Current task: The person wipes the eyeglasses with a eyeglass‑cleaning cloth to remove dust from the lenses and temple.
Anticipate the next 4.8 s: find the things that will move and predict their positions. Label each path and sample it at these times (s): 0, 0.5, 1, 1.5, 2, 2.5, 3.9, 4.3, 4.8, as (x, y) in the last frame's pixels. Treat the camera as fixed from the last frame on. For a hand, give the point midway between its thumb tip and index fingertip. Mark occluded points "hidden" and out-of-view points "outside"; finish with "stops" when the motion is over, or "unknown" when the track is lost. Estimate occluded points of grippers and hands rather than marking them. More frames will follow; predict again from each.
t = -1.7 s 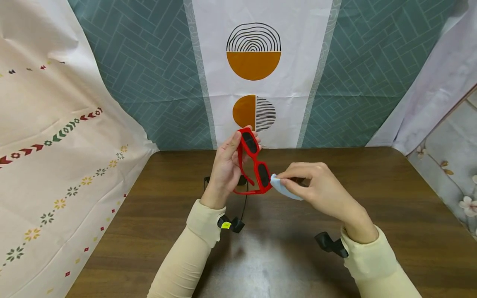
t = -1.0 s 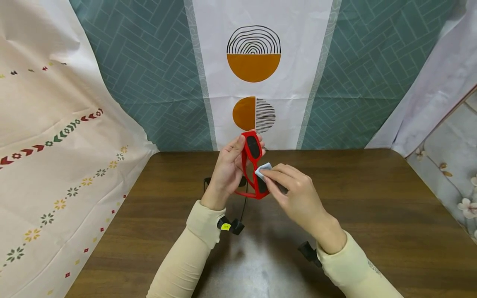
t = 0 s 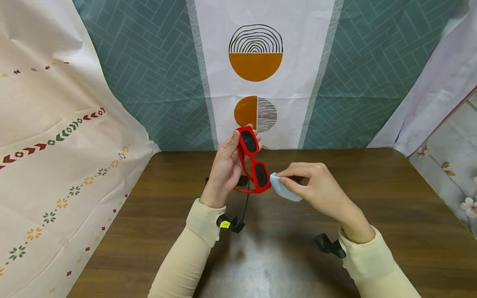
light blue cleaning cloth: (282, 187) (270, 166) (272, 171) (282, 186) (271, 165) (274, 169) (269, 190) (278, 171) (269, 186)
left hand: (244, 130) (251, 134) (246, 131) (243, 129) (253, 134) (245, 131) (234, 130) (244, 132) (240, 131)
right hand: (275, 181) (268, 172) (270, 179) (274, 182) (269, 170) (273, 173) (262, 186) (277, 168) (264, 186)

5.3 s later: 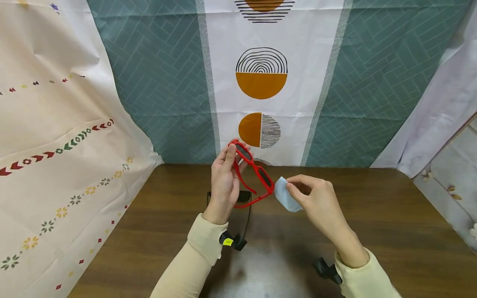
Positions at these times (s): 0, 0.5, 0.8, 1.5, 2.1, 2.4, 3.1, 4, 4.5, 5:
red sunglasses: (253, 166) (258, 161) (261, 158) (283, 155) (280, 179) (279, 181) (278, 181) (283, 184) stops
light blue cleaning cloth: (286, 194) (281, 191) (283, 180) (310, 162) (306, 172) (304, 173) (304, 167) (307, 170) (308, 167) (304, 167)
left hand: (235, 142) (230, 143) (229, 144) (256, 151) (277, 187) (277, 189) (276, 189) (282, 190) stops
right hand: (283, 186) (286, 185) (285, 180) (313, 165) (307, 170) (305, 171) (311, 172) (306, 167) stops

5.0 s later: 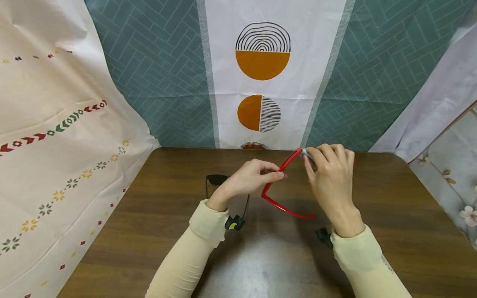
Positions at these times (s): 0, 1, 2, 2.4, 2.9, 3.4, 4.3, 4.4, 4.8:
red sunglasses: (282, 171) (275, 159) (266, 148) (280, 159) (284, 164) (284, 163) (274, 153) (275, 154) (270, 152)
light blue cleaning cloth: (306, 153) (314, 152) (333, 149) (320, 150) (310, 152) (311, 151) (325, 148) stops
left hand: (282, 178) (274, 163) (265, 152) (278, 164) (284, 170) (283, 168) (273, 157) (273, 159) (270, 155)
right hand: (304, 154) (315, 150) (332, 146) (319, 146) (308, 148) (309, 148) (324, 145) stops

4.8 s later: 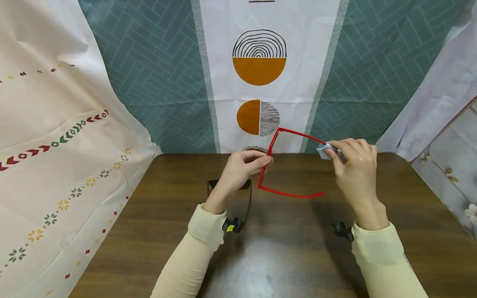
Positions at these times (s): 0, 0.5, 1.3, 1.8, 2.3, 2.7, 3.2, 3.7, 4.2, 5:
red sunglasses: (269, 156) (266, 155) (268, 153) (271, 154) (267, 152) (267, 155) (261, 155) (252, 155) (251, 156) (260, 156)
light blue cleaning cloth: (326, 151) (328, 151) (299, 173) (278, 189) (273, 183) (274, 186) (285, 188) (304, 184) (312, 182) (265, 189)
left hand: (269, 159) (267, 157) (268, 154) (272, 156) (268, 153) (269, 157) (262, 158) (253, 157) (252, 159) (260, 158)
right hand: (324, 147) (327, 147) (296, 169) (273, 186) (273, 183) (274, 187) (284, 188) (299, 189) (309, 182) (263, 188)

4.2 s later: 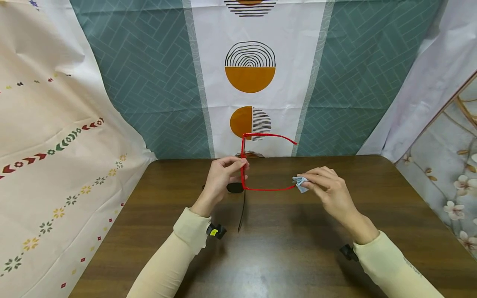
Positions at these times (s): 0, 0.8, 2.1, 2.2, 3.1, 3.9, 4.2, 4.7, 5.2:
red sunglasses: (244, 160) (252, 159) (235, 160) (236, 161) (242, 166) (239, 163) (237, 164) (240, 165) (255, 171)
light blue cleaning cloth: (301, 183) (258, 191) (285, 187) (284, 189) (274, 196) (278, 200) (281, 200) (297, 181) (278, 170)
left hand: (245, 162) (252, 161) (236, 161) (236, 162) (237, 167) (235, 163) (233, 164) (237, 165) (252, 170)
right hand: (298, 184) (255, 190) (280, 189) (280, 190) (276, 195) (276, 200) (278, 200) (293, 181) (276, 169)

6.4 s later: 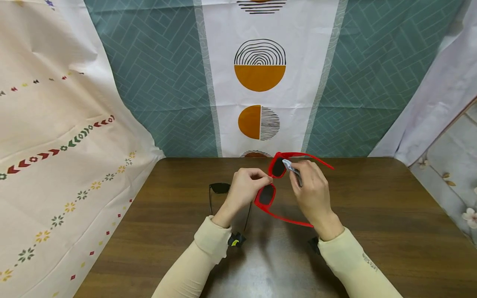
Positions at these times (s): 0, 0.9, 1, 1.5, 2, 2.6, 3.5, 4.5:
light blue cleaning cloth: (290, 167) (286, 164) (286, 164) (277, 170) (298, 165) (282, 165) stops
right hand: (290, 168) (284, 168) (284, 167) (277, 172) (294, 161) (281, 168) stops

